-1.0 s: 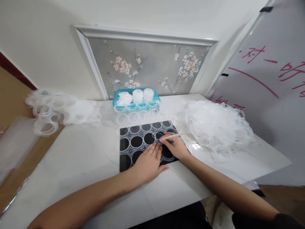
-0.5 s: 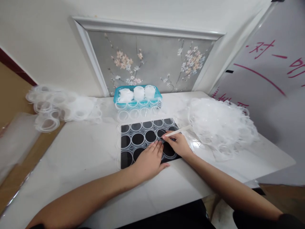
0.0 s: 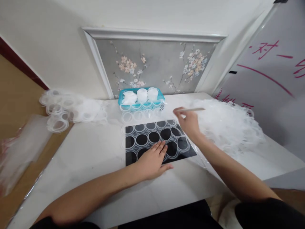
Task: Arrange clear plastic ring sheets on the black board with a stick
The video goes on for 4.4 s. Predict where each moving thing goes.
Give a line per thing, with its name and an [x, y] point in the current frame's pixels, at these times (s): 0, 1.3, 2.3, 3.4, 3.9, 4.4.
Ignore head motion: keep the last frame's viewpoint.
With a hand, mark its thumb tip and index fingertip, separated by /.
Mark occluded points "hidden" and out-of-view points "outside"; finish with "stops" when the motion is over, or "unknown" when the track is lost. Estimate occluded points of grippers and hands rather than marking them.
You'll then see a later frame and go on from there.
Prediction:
white stick tool: [191, 110] [168, 134] [155, 133] [149, 127] [159, 123] [139, 136]
left hand: [173, 167]/[167, 147] [165, 171]/[157, 150] [151, 176]/[146, 154] [149, 179]/[145, 158] stops
right hand: [177, 112]/[172, 114] [156, 141]/[154, 143] [142, 142]/[142, 144] [137, 132]/[136, 135] [138, 129]/[136, 130] [129, 148]/[129, 150]

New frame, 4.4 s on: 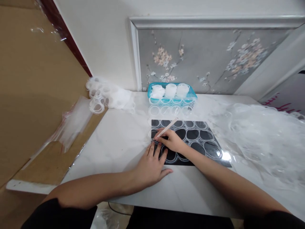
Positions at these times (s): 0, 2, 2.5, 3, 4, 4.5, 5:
white stick tool: [166, 128] [230, 122] [240, 102] [214, 101] [256, 111] [249, 121] [266, 130]
clear plastic ring sheet: [178, 128] [178, 128] [172, 124] [173, 123] [176, 129] stops
bunch of translucent plastic rings: hidden [200, 127] [222, 104] [207, 100] [215, 120] [213, 125] [209, 126]
right hand: [156, 137]/[155, 140] [210, 121]/[204, 122] [224, 98]/[216, 101] [207, 96]/[201, 100] [239, 117]/[228, 118] [236, 132]/[228, 134] [255, 153]/[238, 153]

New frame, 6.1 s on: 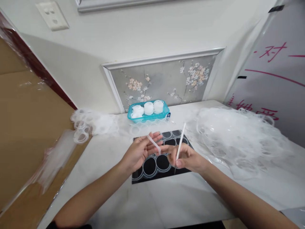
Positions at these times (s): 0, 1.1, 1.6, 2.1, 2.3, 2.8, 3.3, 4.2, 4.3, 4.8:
white stick tool: [181, 142] [185, 131] [181, 137] [188, 151] [188, 155] [194, 160] [183, 163] [164, 128] [150, 137] [139, 147]
clear plastic ring sheet: [157, 146] [157, 146] [157, 146] [158, 145] [157, 145] [155, 151] [157, 150] stops
bunch of translucent plastic rings: [154, 144] [137, 111] stops
left hand: [153, 134]/[160, 134] [141, 112]/[139, 112] [138, 119]/[139, 120] [133, 184]/[131, 185] [131, 179]/[126, 184] [130, 182]/[122, 189] [135, 163]/[135, 157] [136, 171]/[138, 166] [139, 176]/[139, 167] [141, 179]/[138, 167]
right hand: [177, 164]/[174, 166] [175, 136]/[172, 140] [166, 147]/[168, 151] [192, 170]/[201, 172] [196, 175]/[205, 173] [207, 185]/[216, 184] [191, 185]/[193, 187] [157, 143]/[160, 144] [141, 149]/[144, 149] [132, 156]/[135, 156]

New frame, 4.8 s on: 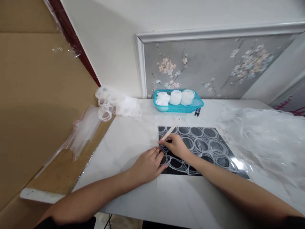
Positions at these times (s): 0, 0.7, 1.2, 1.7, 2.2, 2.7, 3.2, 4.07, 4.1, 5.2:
white stick tool: [167, 134] [169, 143] [191, 134] [189, 136] [189, 138] [198, 119] [208, 136] [235, 128] [236, 135] [214, 144]
left hand: [167, 166]/[163, 154] [166, 166]/[165, 153] [175, 168]/[172, 151] [176, 172]/[172, 152] unknown
right hand: [159, 142]/[161, 142] [162, 142]/[159, 146] [176, 137]/[174, 140] [173, 142]/[172, 145] [174, 142]/[172, 147] [188, 123]/[183, 124] [190, 142]/[190, 147] [213, 127]/[206, 127] [214, 127]/[208, 128] [200, 144]/[196, 146]

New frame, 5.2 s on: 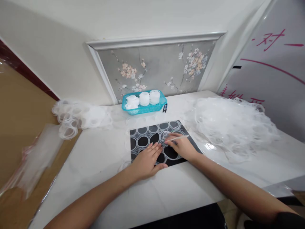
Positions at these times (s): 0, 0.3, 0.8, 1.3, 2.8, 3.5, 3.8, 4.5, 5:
white stick tool: [177, 138] [194, 113] [188, 129] [189, 129] [190, 130] [189, 140] [212, 98] [183, 130] [178, 134]
left hand: [168, 167]/[163, 148] [168, 172]/[163, 148] [186, 164]/[177, 144] [187, 166]/[180, 148] [186, 166]/[181, 150] [185, 170]/[182, 150] [187, 174]/[182, 150] [180, 171]/[170, 148] [179, 170]/[169, 148]
right hand: [166, 141]/[165, 143] [181, 115]/[178, 116] [177, 133]/[176, 137] [176, 134]/[175, 137] [179, 134]/[178, 137] [177, 141]/[175, 142] [194, 103]/[190, 105] [167, 137]/[167, 140] [167, 139]/[166, 141]

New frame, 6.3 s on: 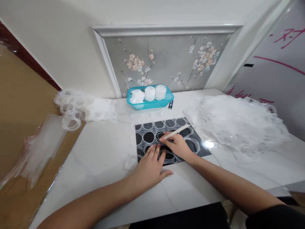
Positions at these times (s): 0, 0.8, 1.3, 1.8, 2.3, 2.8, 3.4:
white stick tool: [176, 132] [166, 123] [162, 131] [161, 132] [169, 101] [162, 130] [163, 129]
left hand: [174, 173]/[165, 150] [172, 173]/[160, 149] [170, 173]/[156, 150] [169, 173]/[155, 150] [170, 173]/[156, 151] [168, 169]/[155, 152] [149, 137]/[149, 138]
right hand: [161, 138]/[161, 143] [156, 126]/[154, 129] [149, 140]/[149, 144] [149, 141]/[148, 144] [157, 109]/[154, 111] [150, 138]/[149, 140] [151, 138]/[149, 138]

